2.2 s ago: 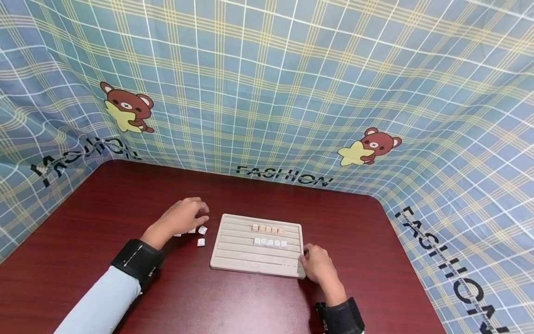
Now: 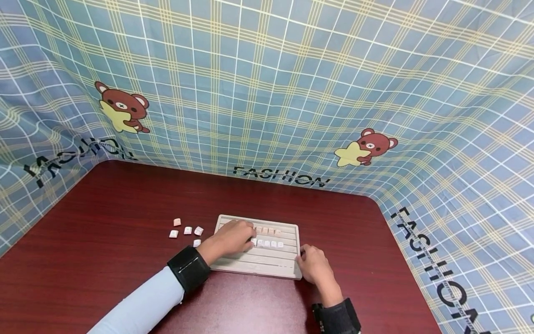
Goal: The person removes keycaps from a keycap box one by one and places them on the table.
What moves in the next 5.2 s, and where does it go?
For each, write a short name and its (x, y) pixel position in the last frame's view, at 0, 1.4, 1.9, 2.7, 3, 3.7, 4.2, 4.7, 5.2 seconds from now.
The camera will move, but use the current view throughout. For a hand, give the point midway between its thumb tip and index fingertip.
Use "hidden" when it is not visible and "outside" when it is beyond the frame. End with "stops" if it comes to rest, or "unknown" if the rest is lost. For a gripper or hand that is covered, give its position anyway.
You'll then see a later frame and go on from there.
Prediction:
white keycap: (254, 241) (209, 224) stops
left hand: (250, 245) (209, 225) (208, 229) (208, 228) (221, 226) (248, 227) (251, 232) stops

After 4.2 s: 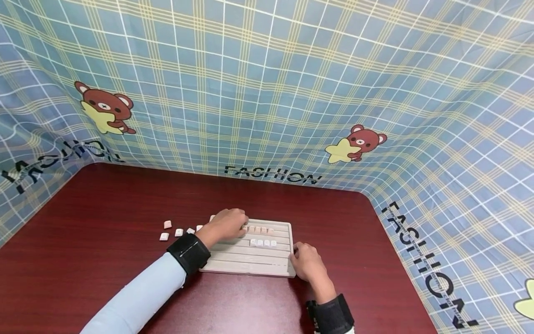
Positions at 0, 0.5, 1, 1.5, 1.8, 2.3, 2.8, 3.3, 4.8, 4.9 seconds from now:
pink keycap: (245, 228) (246, 228) (245, 228) (231, 220) (218, 217) (201, 216) (191, 220) stops
left hand: (243, 232) (244, 232) (243, 231) (232, 224) (220, 222) (202, 219) (191, 223) (190, 224) (250, 238) (254, 241)

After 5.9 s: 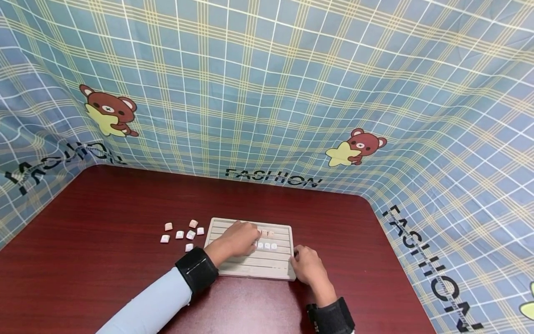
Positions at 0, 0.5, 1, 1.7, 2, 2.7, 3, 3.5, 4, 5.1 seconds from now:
white keycap: (255, 244) (254, 243) (230, 243) (194, 242) (178, 242) (177, 247) (176, 248) hidden hidden (175, 249)
left hand: (253, 247) (250, 246) (230, 240) (190, 239) (179, 245) (176, 252) (178, 250) (205, 240) (232, 236) (250, 236)

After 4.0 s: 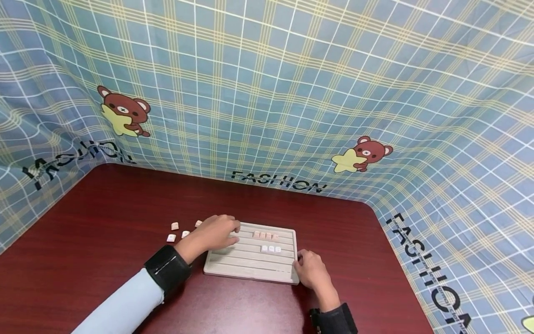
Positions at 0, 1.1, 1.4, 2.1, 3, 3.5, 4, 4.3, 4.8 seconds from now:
pink keycap: (256, 235) (258, 234) (258, 234) (257, 234) (230, 222) (203, 220) (187, 223) stops
left hand: (238, 237) (255, 238) (255, 236) (254, 235) (229, 227) (203, 221) (187, 222) stops

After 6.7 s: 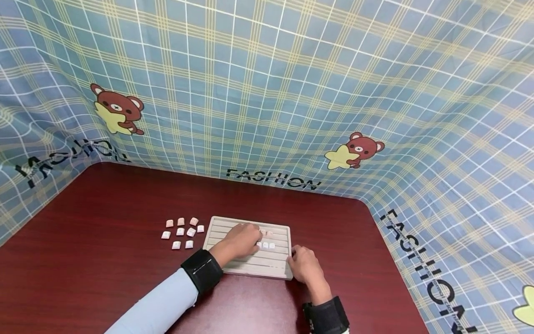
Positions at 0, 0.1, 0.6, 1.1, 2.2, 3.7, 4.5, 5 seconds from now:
white keycap: (259, 244) (259, 244) (259, 242) (241, 235) hidden hidden (164, 245) (164, 245)
left hand: (255, 248) (256, 248) (256, 243) (239, 239) (166, 240) (174, 241) (233, 239) (251, 240)

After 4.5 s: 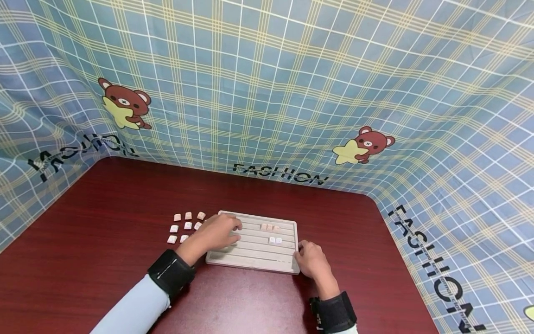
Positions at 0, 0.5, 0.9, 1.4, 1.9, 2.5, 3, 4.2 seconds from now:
pink keycap: (264, 226) (264, 226) (265, 226) (265, 226) (265, 226) (263, 225) (238, 214) (166, 218)
left hand: (240, 234) (258, 235) (262, 230) (264, 228) (264, 226) (261, 226) (238, 218) (165, 219)

